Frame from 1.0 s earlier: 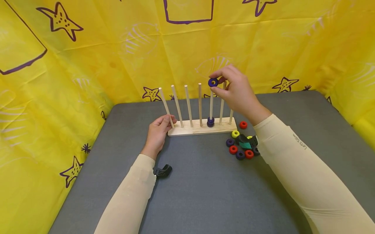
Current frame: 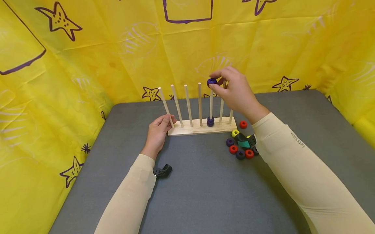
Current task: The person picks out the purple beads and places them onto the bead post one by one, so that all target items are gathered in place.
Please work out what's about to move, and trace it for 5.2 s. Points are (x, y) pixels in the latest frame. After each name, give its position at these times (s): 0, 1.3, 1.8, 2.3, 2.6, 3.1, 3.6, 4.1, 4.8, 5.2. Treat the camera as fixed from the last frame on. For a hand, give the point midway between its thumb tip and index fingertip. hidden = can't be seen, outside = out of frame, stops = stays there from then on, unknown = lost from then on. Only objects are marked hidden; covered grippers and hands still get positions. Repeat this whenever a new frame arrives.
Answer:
purple bead: (212, 83) (211, 116) stops
right hand: (209, 82) (210, 84) (211, 78) (223, 68) (227, 67) (235, 68) (240, 74) (244, 83) (249, 99) (245, 110)

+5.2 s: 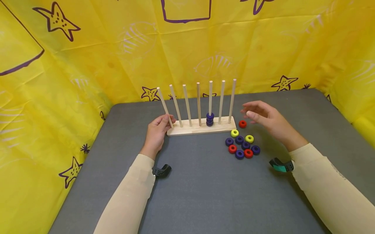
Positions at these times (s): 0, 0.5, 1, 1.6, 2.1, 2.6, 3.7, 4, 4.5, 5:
purple bead: (239, 140) (239, 140) (239, 140) (240, 139) (240, 139) (242, 134) (245, 129) (244, 129) (243, 128) (243, 126)
right hand: (244, 110) (241, 125) (238, 136) (237, 138) (237, 138) (239, 134) (242, 130) (241, 130) (239, 129) (239, 128)

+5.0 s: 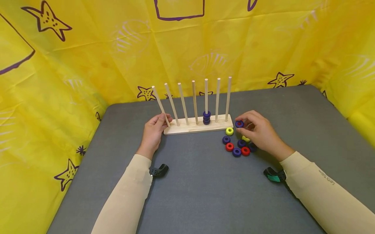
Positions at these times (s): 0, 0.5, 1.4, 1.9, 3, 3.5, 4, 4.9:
purple bead: (239, 124) (239, 121) (236, 103) (230, 96) (219, 81) (212, 78) (207, 79) (207, 79)
right hand: (235, 126) (236, 123) (233, 105) (227, 96) (215, 82) (208, 78) (203, 80) (202, 79)

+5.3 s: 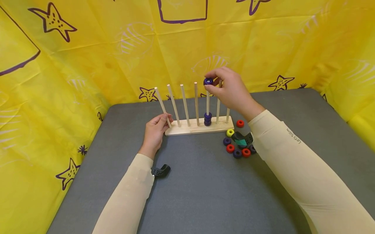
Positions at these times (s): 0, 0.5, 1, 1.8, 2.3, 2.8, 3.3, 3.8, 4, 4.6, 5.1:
purple bead: (209, 82) (208, 112) stops
right hand: (204, 82) (203, 81) (206, 77) (222, 67) (230, 67) (237, 78) (241, 90) (246, 104) (246, 109) (232, 125) (226, 137)

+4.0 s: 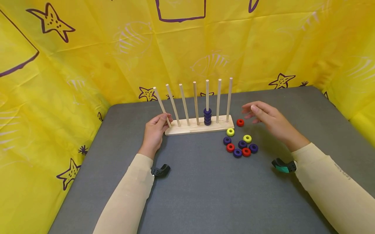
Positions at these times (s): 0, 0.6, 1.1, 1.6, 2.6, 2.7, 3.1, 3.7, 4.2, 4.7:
purple bead: (227, 140) (227, 140) (227, 140) (227, 140) (228, 138) (228, 137) (229, 134) (229, 132) (230, 130) (229, 118)
right hand: (246, 108) (231, 124) (226, 137) (225, 139) (225, 142) (225, 141) (226, 139) (227, 137) (228, 135) (227, 123)

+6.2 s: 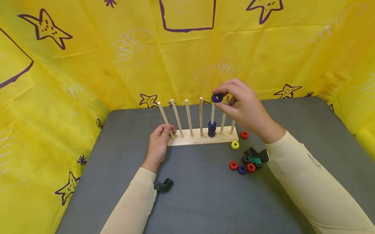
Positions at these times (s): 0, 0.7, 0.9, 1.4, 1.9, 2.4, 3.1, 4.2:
purple bead: (217, 98) (216, 98) (215, 96) (215, 96) (215, 97) (213, 120) stops
right hand: (214, 100) (210, 99) (210, 98) (210, 96) (210, 98) (210, 99) (211, 98) (237, 86)

